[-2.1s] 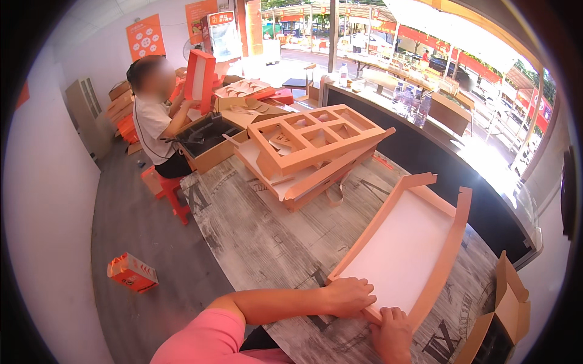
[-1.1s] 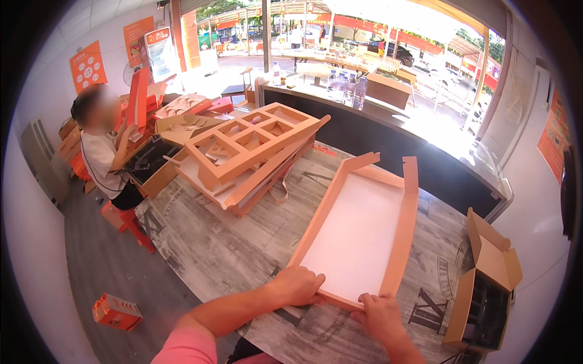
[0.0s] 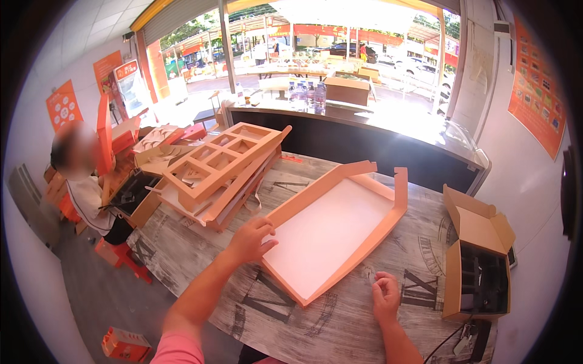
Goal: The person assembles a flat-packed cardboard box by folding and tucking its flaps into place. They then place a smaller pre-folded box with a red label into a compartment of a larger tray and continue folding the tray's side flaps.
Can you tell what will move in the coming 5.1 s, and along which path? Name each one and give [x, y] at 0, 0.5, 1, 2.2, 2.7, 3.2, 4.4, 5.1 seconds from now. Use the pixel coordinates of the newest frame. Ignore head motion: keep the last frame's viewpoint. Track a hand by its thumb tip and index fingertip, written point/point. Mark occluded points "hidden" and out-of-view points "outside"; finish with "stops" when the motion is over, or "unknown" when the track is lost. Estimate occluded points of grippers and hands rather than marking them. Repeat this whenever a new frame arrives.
orange cardboard tray with white bottom: [326, 237] [323, 225] [345, 231] [337, 231] [331, 235] [326, 234] [317, 231] [321, 240]
left hand: [277, 244]/[272, 234] [362, 260]/[360, 246] [316, 256]/[316, 253] [320, 293]/[330, 283] [296, 288]/[306, 284] [288, 291]/[298, 288] [274, 291]/[288, 283] [271, 289]/[282, 288]
right hand: [373, 286]/[376, 285] [373, 290]/[376, 285] [373, 300]/[376, 299] [417, 264]/[411, 248] [402, 282]/[398, 277] [395, 297]/[386, 277] [372, 296]/[362, 285] [370, 291]/[356, 282]

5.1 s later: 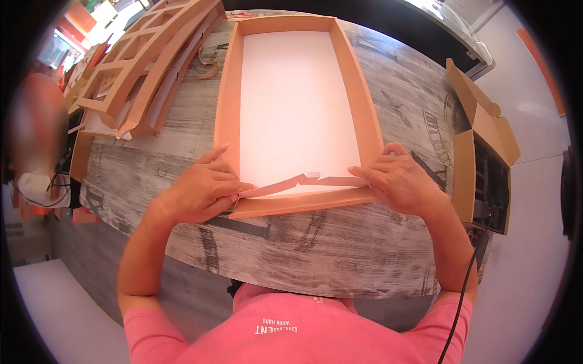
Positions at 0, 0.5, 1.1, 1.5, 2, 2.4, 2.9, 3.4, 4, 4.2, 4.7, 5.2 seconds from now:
orange cardboard tray with white bottom: [296, 109] [299, 108] [301, 105] [300, 108] [296, 103] [290, 96] [289, 93] [287, 93] [290, 98] [289, 97] [290, 95] [287, 99]
left hand: [236, 196]/[251, 190] [251, 181]/[255, 176] [260, 185]/[276, 170] [264, 185]/[274, 180] [269, 191]/[263, 192] [272, 189]/[259, 190] [273, 188]/[259, 190] [275, 190]/[266, 186] [266, 197]/[264, 194] [255, 191]/[259, 189] [253, 219]/[245, 204] [251, 227]/[255, 204]
right hand: [373, 183]/[354, 170] [365, 183]/[351, 171] [360, 184]/[349, 169] [358, 185]/[347, 169] [359, 186]/[350, 173] [303, 185]/[302, 177] [306, 180]/[311, 182] [306, 183]/[312, 185] [365, 203]/[350, 183] [366, 197]/[353, 181] [359, 210]/[357, 189] [357, 211]/[355, 193]

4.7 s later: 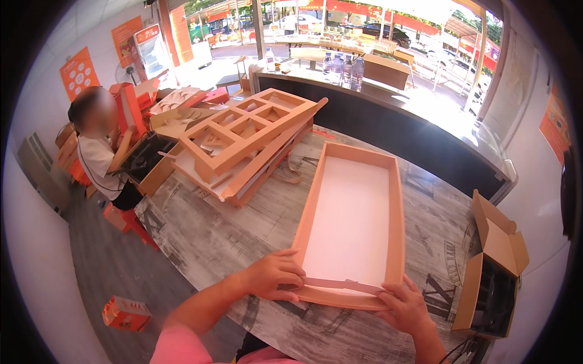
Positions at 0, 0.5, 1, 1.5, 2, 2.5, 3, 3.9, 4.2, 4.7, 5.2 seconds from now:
orange cardboard tray with white bottom: [352, 220] [349, 222] [349, 222] [347, 233] [347, 227] [346, 229] [347, 228] [352, 220] stops
left hand: [298, 299]/[296, 288] [293, 305]/[303, 290] [299, 289]/[304, 286] [288, 302]/[306, 283] [286, 311]/[304, 286] [287, 308]/[301, 288] [292, 308]/[300, 287] [298, 289]/[300, 275] [297, 285]/[300, 275] [296, 274]/[282, 271] [291, 274]/[274, 272]
right hand: [377, 313]/[380, 297] [375, 314]/[378, 300] [376, 300]/[378, 301] [374, 315]/[376, 298] [375, 320]/[384, 308] [375, 317]/[382, 310] [382, 318]/[382, 314] [385, 307]/[399, 289] [387, 303]/[393, 295] [380, 299]/[397, 284] [372, 307]/[393, 294]

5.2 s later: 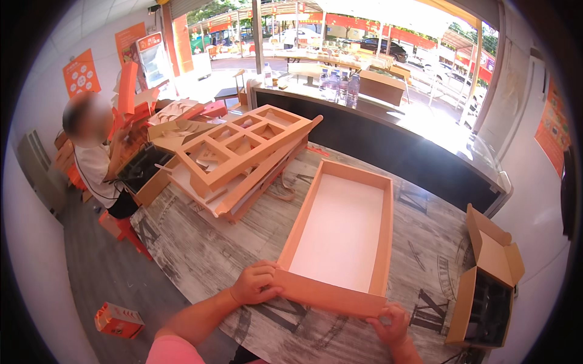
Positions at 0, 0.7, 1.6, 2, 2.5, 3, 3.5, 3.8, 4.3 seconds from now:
left hand: [282, 288]/[266, 286] [284, 285]/[280, 280] [288, 292]/[286, 287] [289, 292]/[286, 286] [322, 310]/[316, 297] [320, 312]/[308, 301] [319, 307]/[310, 291] [317, 299]/[311, 288] [326, 306]/[324, 302]
right hand: [364, 321]/[384, 309] [366, 317]/[372, 303] [366, 316]/[371, 304] [365, 315]/[370, 303] [337, 311]/[341, 303] [331, 316]/[341, 308] [339, 317]/[345, 310] [351, 314]/[356, 313] [368, 309]/[371, 303]

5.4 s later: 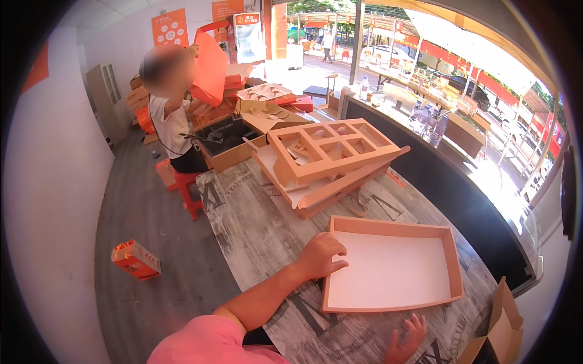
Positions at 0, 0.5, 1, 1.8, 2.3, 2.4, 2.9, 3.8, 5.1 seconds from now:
six-compartment cardboard divider insert: [333, 146] [333, 146] [333, 146] [338, 147] [332, 138] [333, 135] [407, 192] [402, 261] [397, 260]
left hand: [348, 266]/[342, 259] [366, 309]/[371, 290] [358, 324]/[374, 307] [296, 190]/[299, 169] [314, 178]/[310, 158] [319, 178]/[315, 156] [352, 300]/[350, 265] [360, 352]/[355, 325] [356, 299]/[357, 284]
right hand: [398, 328]/[409, 319] [394, 328]/[419, 311] [380, 336]/[409, 314] [380, 337]/[406, 314] [379, 336]/[405, 314] [378, 336]/[404, 314] [374, 334]/[403, 316] [373, 334]/[398, 316] [375, 337]/[379, 330]

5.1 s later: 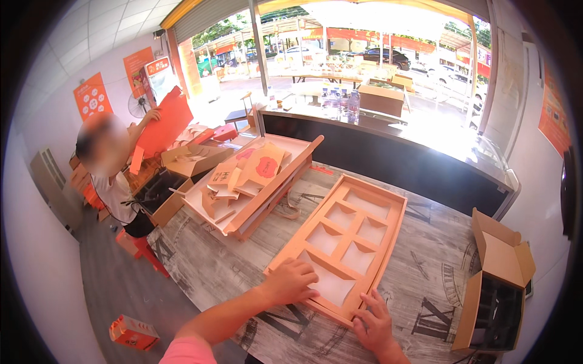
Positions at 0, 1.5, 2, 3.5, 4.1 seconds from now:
left hand: [315, 295]/[310, 281] [280, 281]/[291, 270] [276, 286]/[279, 278] [328, 295]/[328, 287] [325, 292]/[320, 286]

